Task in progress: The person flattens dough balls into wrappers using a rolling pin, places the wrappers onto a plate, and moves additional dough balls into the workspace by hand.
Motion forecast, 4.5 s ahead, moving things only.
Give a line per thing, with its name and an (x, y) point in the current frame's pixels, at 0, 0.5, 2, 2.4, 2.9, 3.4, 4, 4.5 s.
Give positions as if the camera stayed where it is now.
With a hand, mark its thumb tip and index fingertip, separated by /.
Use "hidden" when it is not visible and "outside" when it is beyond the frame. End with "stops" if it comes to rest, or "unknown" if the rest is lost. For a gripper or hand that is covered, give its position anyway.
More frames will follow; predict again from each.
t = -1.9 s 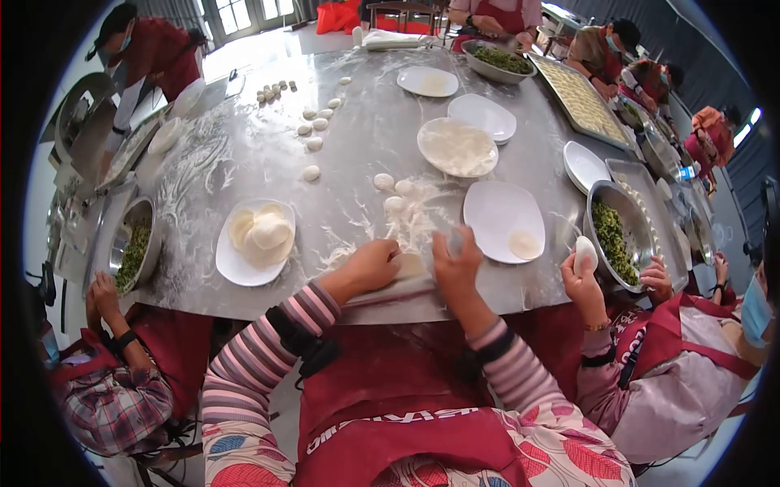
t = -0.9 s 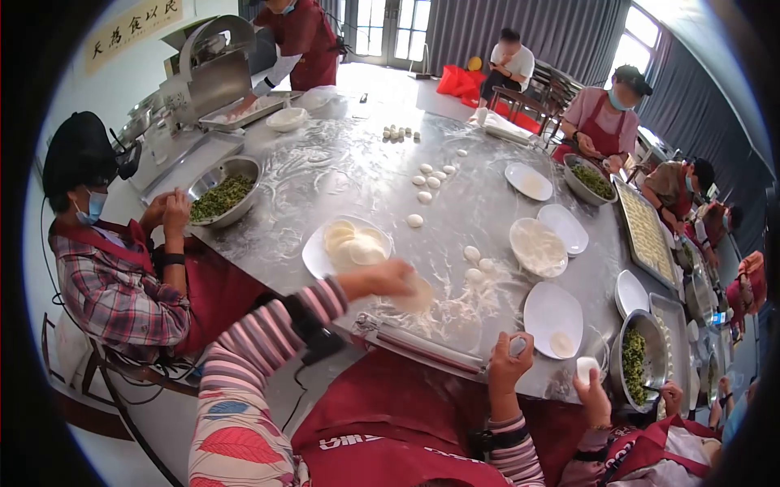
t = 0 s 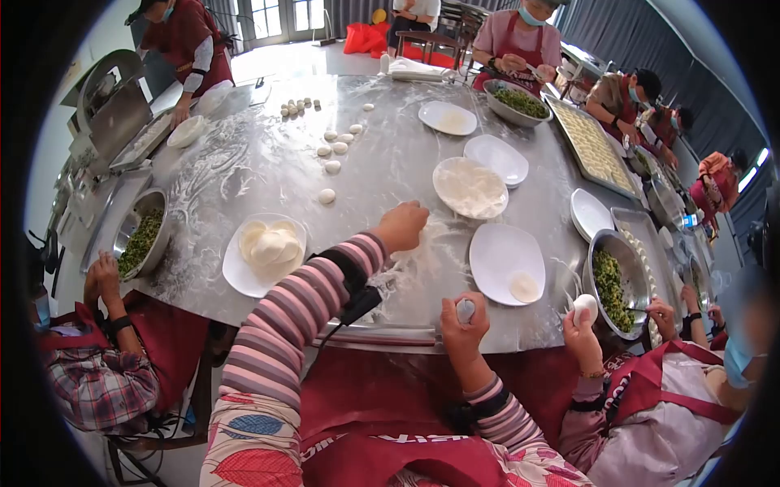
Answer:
metal rolling pin with handle: (396, 335) (388, 311) (386, 337) (384, 337) (385, 338) (385, 328) (368, 337) (384, 335)
white dough piece: (419, 217) (399, 287) (401, 306) (399, 305) (401, 305) (399, 303) (299, 271) (272, 246)
left hand: (415, 234)/(419, 223) (396, 289)/(392, 283) (394, 294)/(390, 293) (394, 295)/(392, 291) (394, 296)/(392, 293) (392, 294)/(391, 291) (295, 272)/(295, 261) (384, 233)/(377, 230)
right hand: (447, 299)/(461, 299) (436, 257)/(448, 256) (443, 285)/(456, 280) (443, 292)/(458, 286) (443, 293)/(457, 288) (443, 280)/(455, 274) (452, 300)/(459, 305) (445, 302)/(458, 301)

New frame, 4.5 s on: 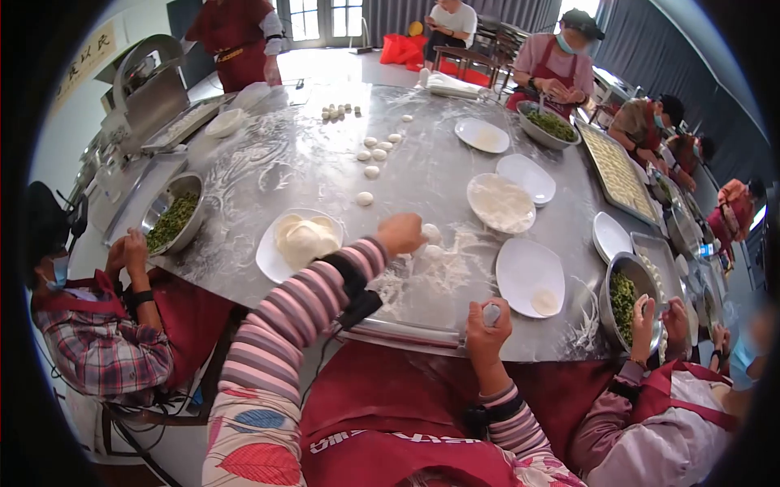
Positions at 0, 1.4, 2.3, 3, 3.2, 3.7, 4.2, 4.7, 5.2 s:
metal rolling pin with handle: (412, 332) (418, 305) (414, 321) (417, 321) (417, 315) (419, 307) (421, 310) (416, 317) (402, 333)
white dough piece: (431, 252) (431, 287) (422, 302) (430, 300) (433, 298) (437, 289) (441, 288) (433, 295) (307, 242)
left hand: (419, 238)/(412, 234) (427, 287)/(423, 284) (421, 286)/(418, 285) (428, 288)/(424, 285) (426, 297)/(420, 296) (432, 288)/(426, 288) (430, 288)/(428, 285) (426, 295)/(420, 288) (311, 232)/(309, 217)
right hand: (473, 306)/(485, 306) (466, 259)/(480, 254) (470, 278)/(482, 276) (469, 271)/(482, 268) (468, 271)/(480, 267) (464, 260)/(476, 254) (466, 262)/(480, 258) (469, 270)/(482, 267) (480, 304)/(486, 307)

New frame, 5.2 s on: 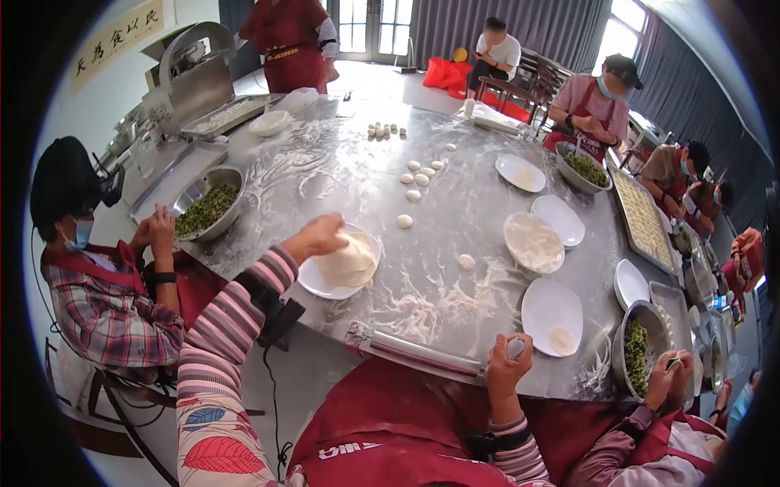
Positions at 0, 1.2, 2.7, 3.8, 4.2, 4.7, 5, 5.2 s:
metal rolling pin with handle: (427, 356) (456, 303) (446, 350) (445, 341) (443, 337) (440, 356) (445, 336) (441, 356)
white dough piece: (466, 262) (466, 262) (455, 327) (459, 324) (464, 318) (457, 332) (463, 319) (458, 332)
bunch of small dough balls: (419, 178) (433, 168) (465, 263) stops
left hand: (352, 246)/(350, 231) (442, 172)/(434, 156) (455, 319)/(454, 313) (455, 317)/(453, 314) (454, 320)/(453, 317) (454, 324)/(451, 320) (454, 321)/(452, 317) (450, 326)/(450, 322)
right hand: (505, 336)/(510, 341) (497, 315)/(506, 310) (498, 318)/(509, 320) (495, 302)/(508, 296) (499, 300)/(509, 299) (502, 321)/(513, 319) (499, 299)/(511, 297) (502, 325)/(513, 322)

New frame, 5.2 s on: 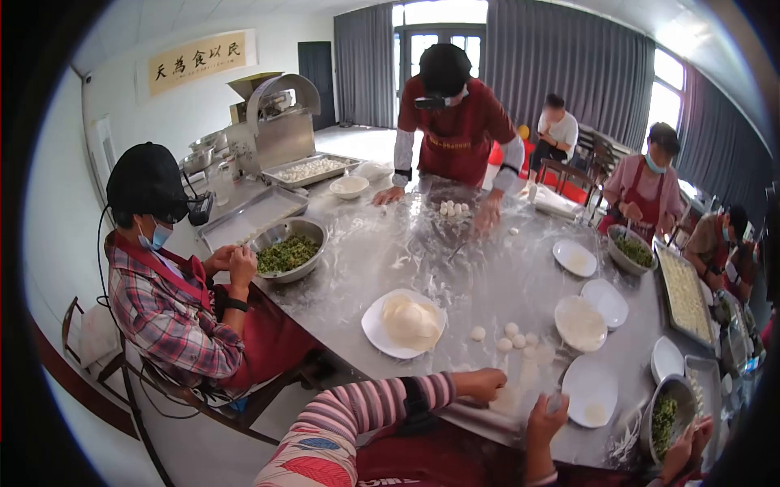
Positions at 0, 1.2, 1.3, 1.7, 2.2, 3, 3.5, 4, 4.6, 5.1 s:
metal rolling pin with handle: (485, 418) (489, 408) (484, 414) (481, 416) (473, 413) (491, 405) (489, 410) (502, 400) (497, 410) (495, 423)
white dough piece: (503, 399) (499, 397) (496, 403) (501, 402) (413, 324) stops
white dough piece: (478, 332) (478, 332) (478, 332) (478, 332) (478, 332) (506, 391) (503, 399) (503, 397) (502, 396) (500, 404)
left hand: (497, 393)/(498, 389) (506, 384)/(505, 383) (503, 388)/(503, 387) (497, 395)/(496, 385) (434, 308)/(433, 301) (507, 384)/(505, 380) (504, 389)/(500, 385) (504, 390)/(501, 386) (504, 391)/(499, 388) (501, 395)/(496, 392)
right hand: (544, 394)/(554, 392) (543, 382)/(555, 381) (542, 391)/(553, 390) (541, 398)/(551, 398) (545, 399)/(550, 403) (542, 375)/(553, 375) (543, 384)/(556, 381) (545, 369)/(559, 367) (546, 380)/(561, 379) (547, 395)/(560, 394)

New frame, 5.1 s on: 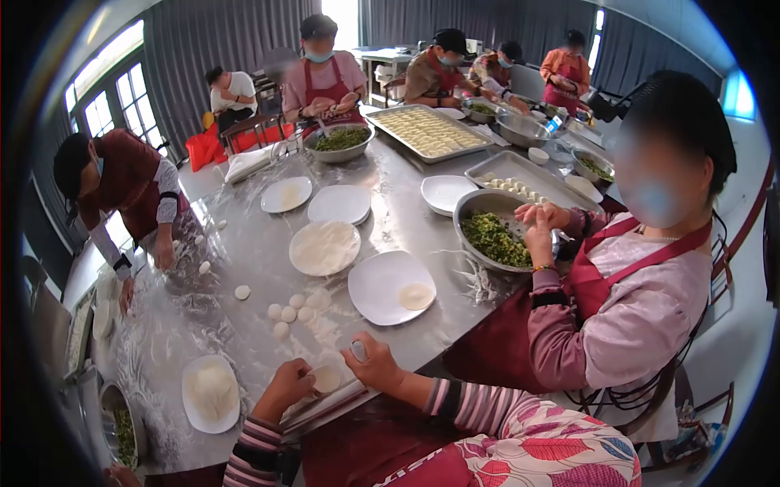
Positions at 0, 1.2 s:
metal rolling pin with handle: (327, 408) (314, 390)
white dough piece: (325, 379) (321, 363)
right hand: (338, 344)/(349, 332) (321, 330)/(328, 319)

